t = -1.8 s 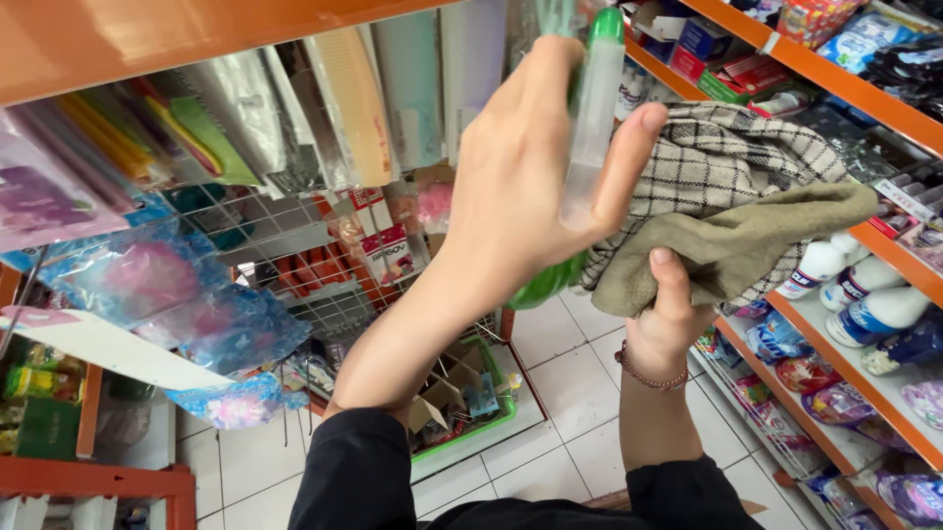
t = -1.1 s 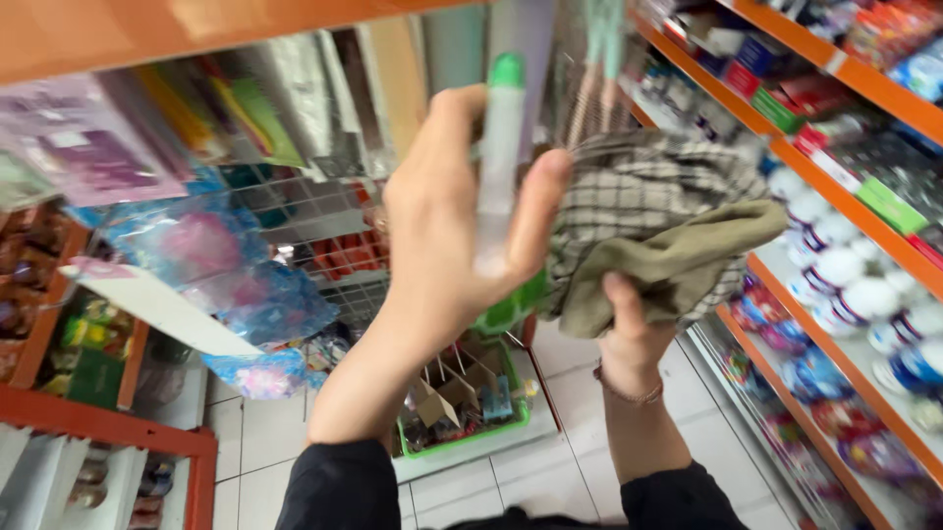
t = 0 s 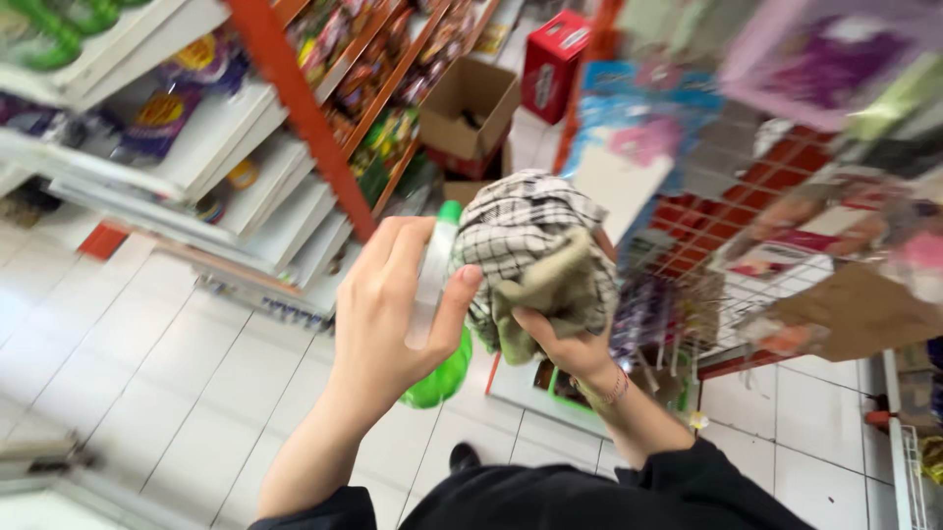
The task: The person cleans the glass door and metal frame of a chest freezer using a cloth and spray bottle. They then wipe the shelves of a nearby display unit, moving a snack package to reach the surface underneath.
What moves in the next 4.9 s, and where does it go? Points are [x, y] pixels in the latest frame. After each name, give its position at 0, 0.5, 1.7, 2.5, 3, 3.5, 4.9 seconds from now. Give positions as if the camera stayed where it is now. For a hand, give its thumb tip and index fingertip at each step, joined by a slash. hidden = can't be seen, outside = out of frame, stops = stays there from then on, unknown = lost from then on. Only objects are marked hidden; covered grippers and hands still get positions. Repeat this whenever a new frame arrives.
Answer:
green spray bottle: [436, 331] [321, 323] outside outside stops
black-and-white checkered cloth: [528, 228] [398, 193] outside outside outside outside outside
olive green cloth: [548, 291] [396, 237] outside outside outside outside outside
left hand: [475, 267]/[445, 231] [322, 272]/[291, 302] outside outside outside outside outside
right hand: [524, 315]/[579, 250] [396, 256]/[419, 195] outside outside outside outside outside

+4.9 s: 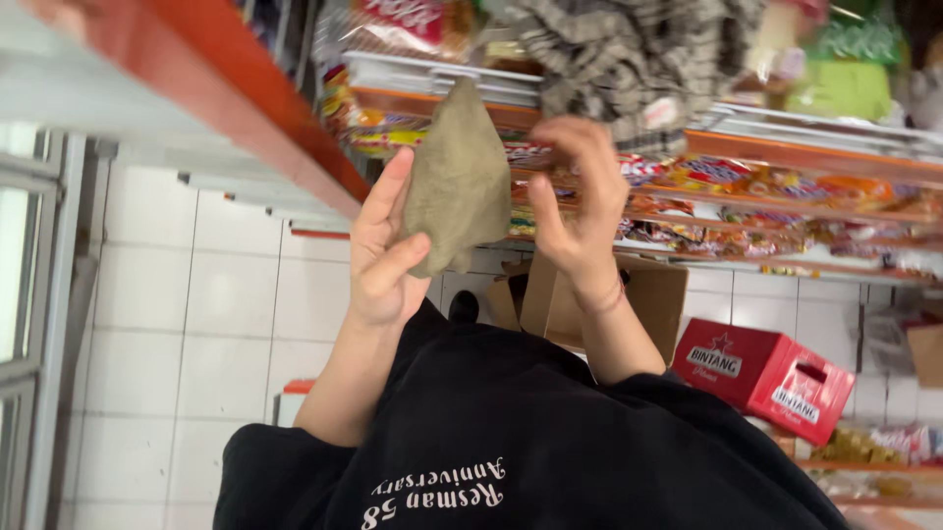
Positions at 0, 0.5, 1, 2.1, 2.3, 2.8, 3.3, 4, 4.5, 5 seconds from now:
olive green cloth: [457, 177] [139, 267] outside outside outside outside hidden hidden hidden hidden
left hand: [425, 244]/[409, 154] [117, 327]/[44, 325] outside outside outside unknown
right hand: [533, 174]/[541, 140] [197, 279]/[212, 264] outside outside outside unknown

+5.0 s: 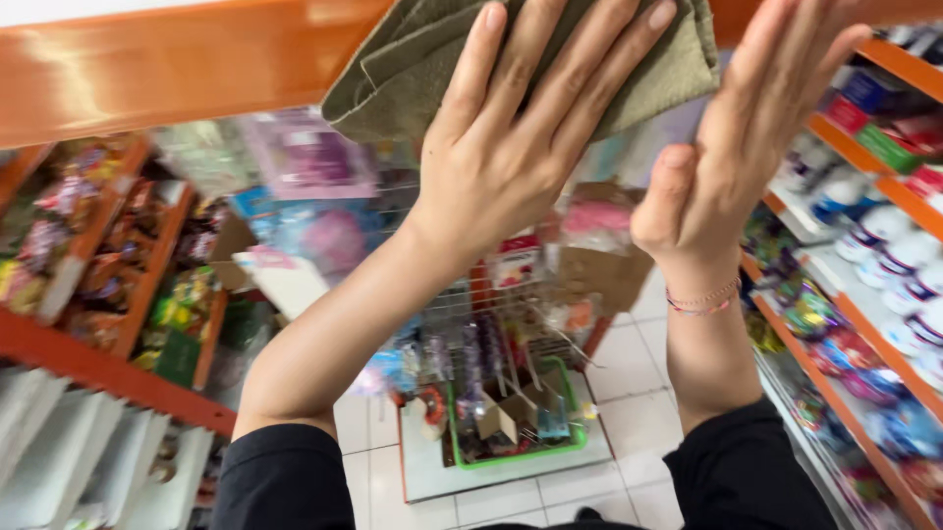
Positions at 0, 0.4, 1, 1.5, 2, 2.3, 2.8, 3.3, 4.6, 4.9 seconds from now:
olive green cloth: [516, 62] [842, 35] outside outside outside outside outside outside [49, 138] outside
left hand: [575, 110]/[640, 19] [883, 70]/outside outside outside [757, 16]/outside outside outside [772, 27]/outside [177, 149]/[175, 98] [45, 172]/[5, 100]
right hand: [679, 147]/[782, 3] outside outside outside outside outside outside [866, 77]/outside [340, 148]/[341, 33] [360, 164]/[364, 41]

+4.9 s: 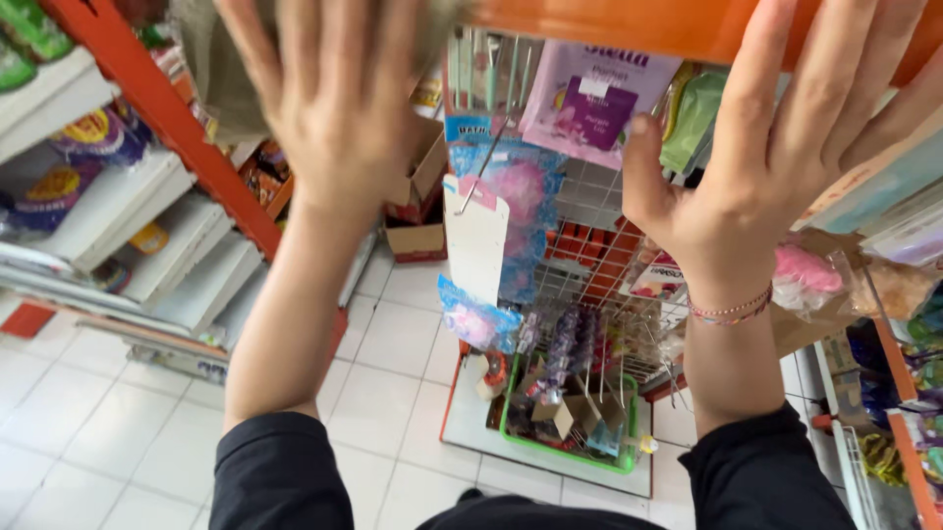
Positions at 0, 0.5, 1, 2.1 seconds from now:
olive green cloth: [302, 59] [392, 315] [291, 366] [271, 127]
left hand: [391, 56]/outside [373, 323]/[368, 289] [260, 367]/[241, 338] [252, 131]/[221, 102]
right hand: [659, 139]/[769, 8] [461, 332]/[443, 277] [325, 364]/[320, 346] [271, 128]/[272, 117]

